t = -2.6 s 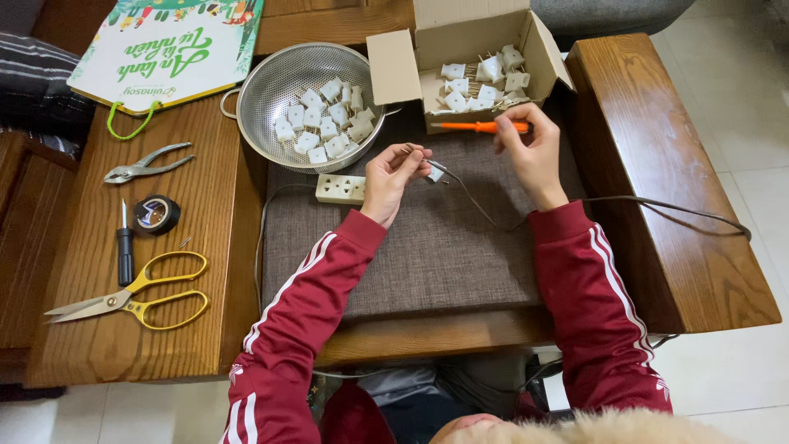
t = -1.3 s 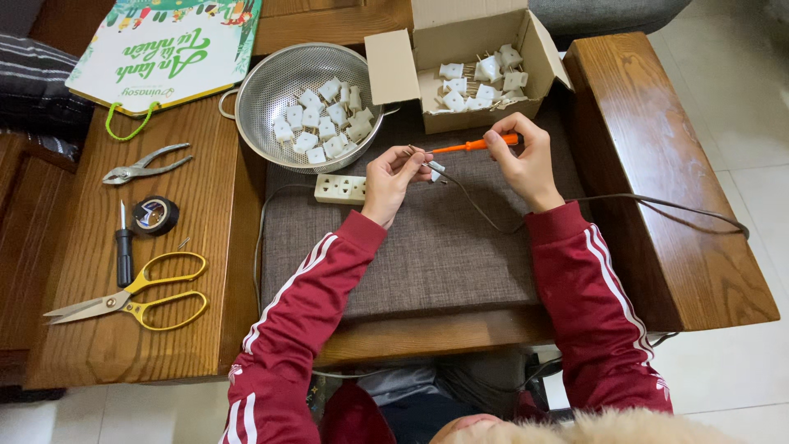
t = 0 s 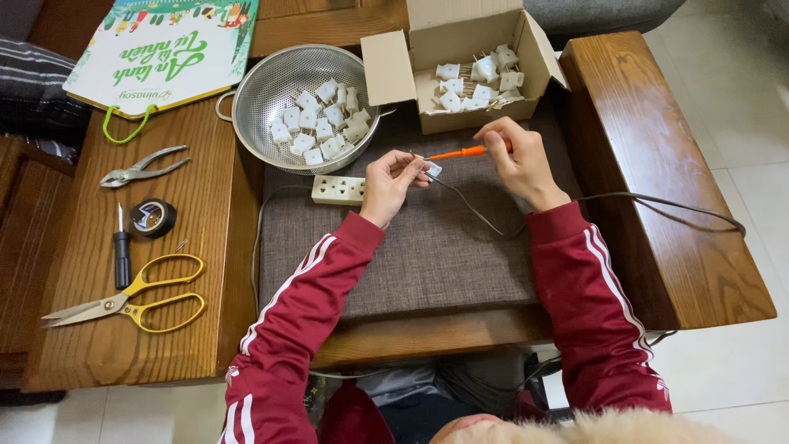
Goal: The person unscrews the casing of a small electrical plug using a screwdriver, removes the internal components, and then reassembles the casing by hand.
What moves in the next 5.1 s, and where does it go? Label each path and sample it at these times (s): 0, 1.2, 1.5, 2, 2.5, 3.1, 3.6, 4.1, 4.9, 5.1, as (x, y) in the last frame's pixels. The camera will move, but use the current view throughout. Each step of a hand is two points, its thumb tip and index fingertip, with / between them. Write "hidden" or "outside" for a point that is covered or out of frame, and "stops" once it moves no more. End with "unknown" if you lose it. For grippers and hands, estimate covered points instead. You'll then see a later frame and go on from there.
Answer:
orange screwdriver: (470, 152) (471, 147) (472, 147) (472, 143) (460, 176) (456, 178) (461, 169) (481, 134) (474, 146) (472, 146)
right hand: (488, 134)/(479, 135) (485, 134)/(486, 126) (487, 135)/(486, 132) (485, 131)/(486, 131) (445, 188)/(446, 187) (442, 191)/(453, 193) (440, 174)/(446, 183) (506, 125)/(496, 126) (493, 131)/(486, 140) (488, 135)/(483, 141)

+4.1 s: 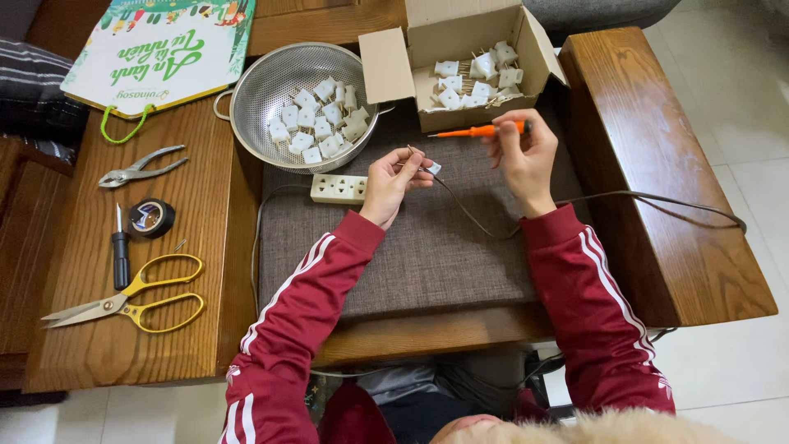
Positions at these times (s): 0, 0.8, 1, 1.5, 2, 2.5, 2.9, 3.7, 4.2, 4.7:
orange screwdriver: (480, 131) (472, 143) (470, 143) (463, 146) (470, 145) stops
right hand: (505, 121)/(495, 123) (491, 128)/(484, 136) (487, 131)/(482, 137) (479, 132)/(480, 137) (487, 129)/(488, 139) (490, 127)/(489, 138) (488, 130)/(487, 140) (481, 139)/(483, 137) (479, 141)/(486, 143) (484, 138)/(488, 133)

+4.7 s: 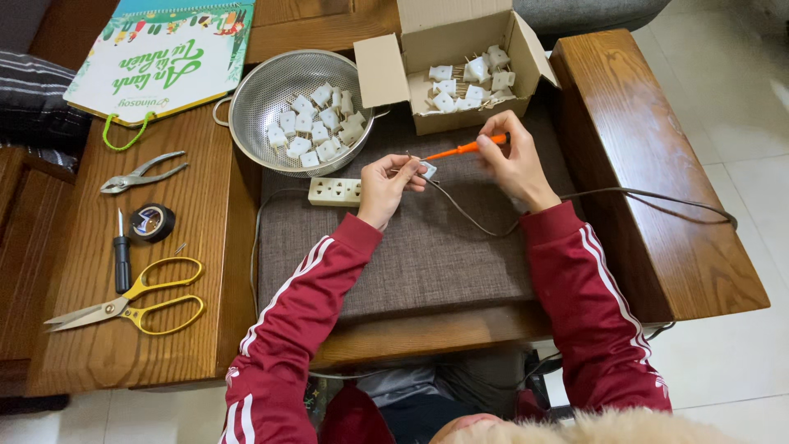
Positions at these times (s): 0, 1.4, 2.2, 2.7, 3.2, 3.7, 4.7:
orange screwdriver: (465, 148) (463, 150) (462, 151) (460, 151) (459, 152) (460, 153) (477, 137)
right hand: (477, 139)/(481, 134) (474, 140)/(476, 143) (472, 142)/(472, 142) (469, 146)/(471, 141) (463, 151)/(465, 143) (465, 150)/(467, 147) (478, 131)/(488, 129)

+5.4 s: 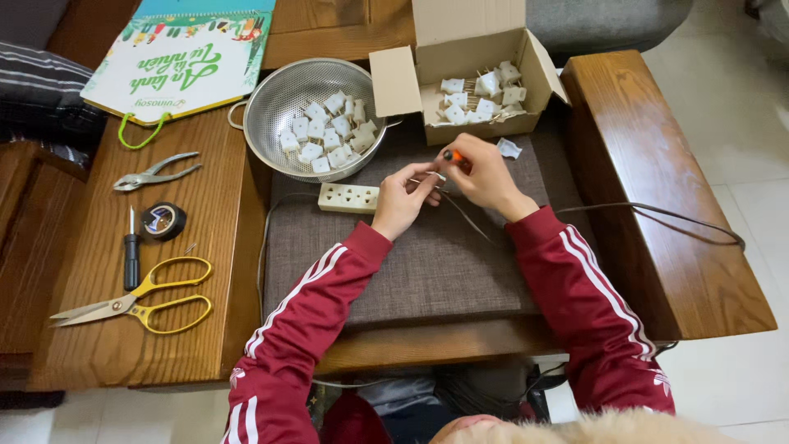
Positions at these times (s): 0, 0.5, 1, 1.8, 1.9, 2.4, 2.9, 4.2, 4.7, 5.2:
orange screwdriver: (455, 157) (461, 158) (451, 171) (453, 174) (451, 175) (459, 168) (460, 169) (480, 152) stops
left hand: (437, 177)/(440, 167) (423, 171)/(420, 147) (423, 165)/(408, 137) (420, 163)/(423, 149) (417, 161)/(420, 149) (420, 164)/(422, 143) (421, 164)/(425, 150) (429, 168)/(430, 159) stops
right hand: (443, 161)/(441, 161) (456, 171)/(453, 160) (441, 178)/(436, 174) (440, 177)/(437, 175) (443, 179)/(438, 177) (446, 168)/(443, 177) (444, 171)/(443, 181) (491, 132)/(495, 140) stops

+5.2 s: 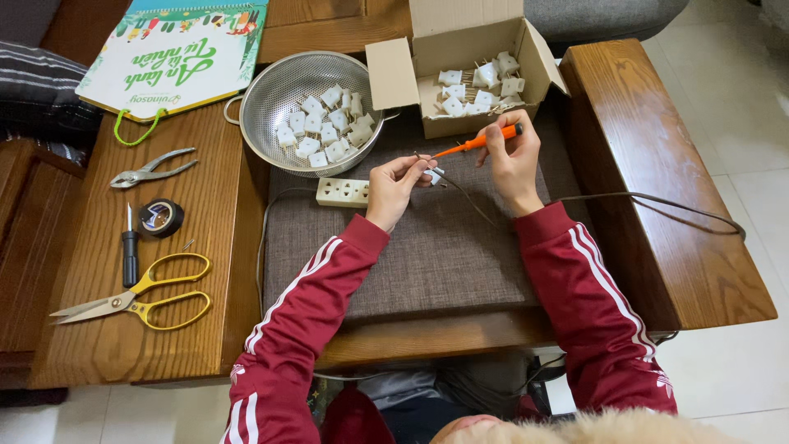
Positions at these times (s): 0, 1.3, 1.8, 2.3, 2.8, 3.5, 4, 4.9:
orange screwdriver: (476, 143) (471, 142) (471, 142) (473, 144) (473, 147) (472, 144) (479, 147) (476, 205)
right hand: (491, 125)/(494, 130) (474, 135)/(490, 123) (485, 128)/(483, 124) (485, 129)/(489, 118) (491, 125)/(486, 124) (483, 132)/(490, 121) (495, 120)/(493, 131) (441, 193)/(449, 200)

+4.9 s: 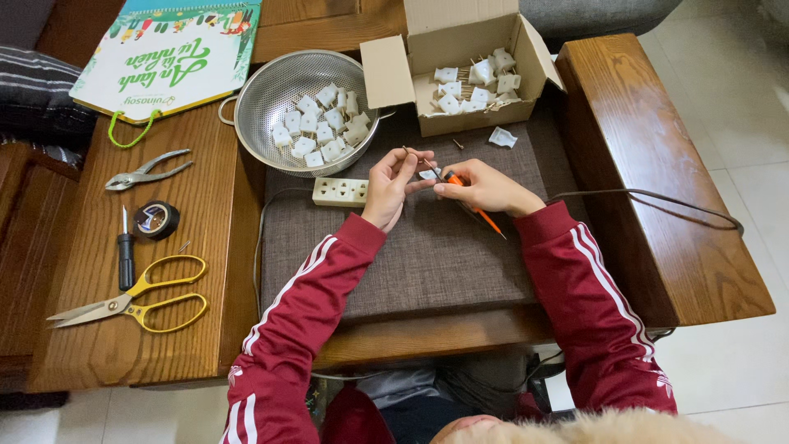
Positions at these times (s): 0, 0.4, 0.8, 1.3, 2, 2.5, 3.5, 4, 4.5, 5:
orange screwdriver: (472, 203) (477, 192) (495, 165) (472, 140) (469, 143) stops
right hand: (437, 192)/(445, 198) (449, 154)/(450, 170) (526, 109)/(489, 131) (490, 119)/(481, 129) (490, 126)/(479, 134) (481, 129)/(484, 134) (480, 132)/(483, 130) (476, 136)/(483, 129) (474, 137)/(482, 128) (470, 139)/(479, 132)

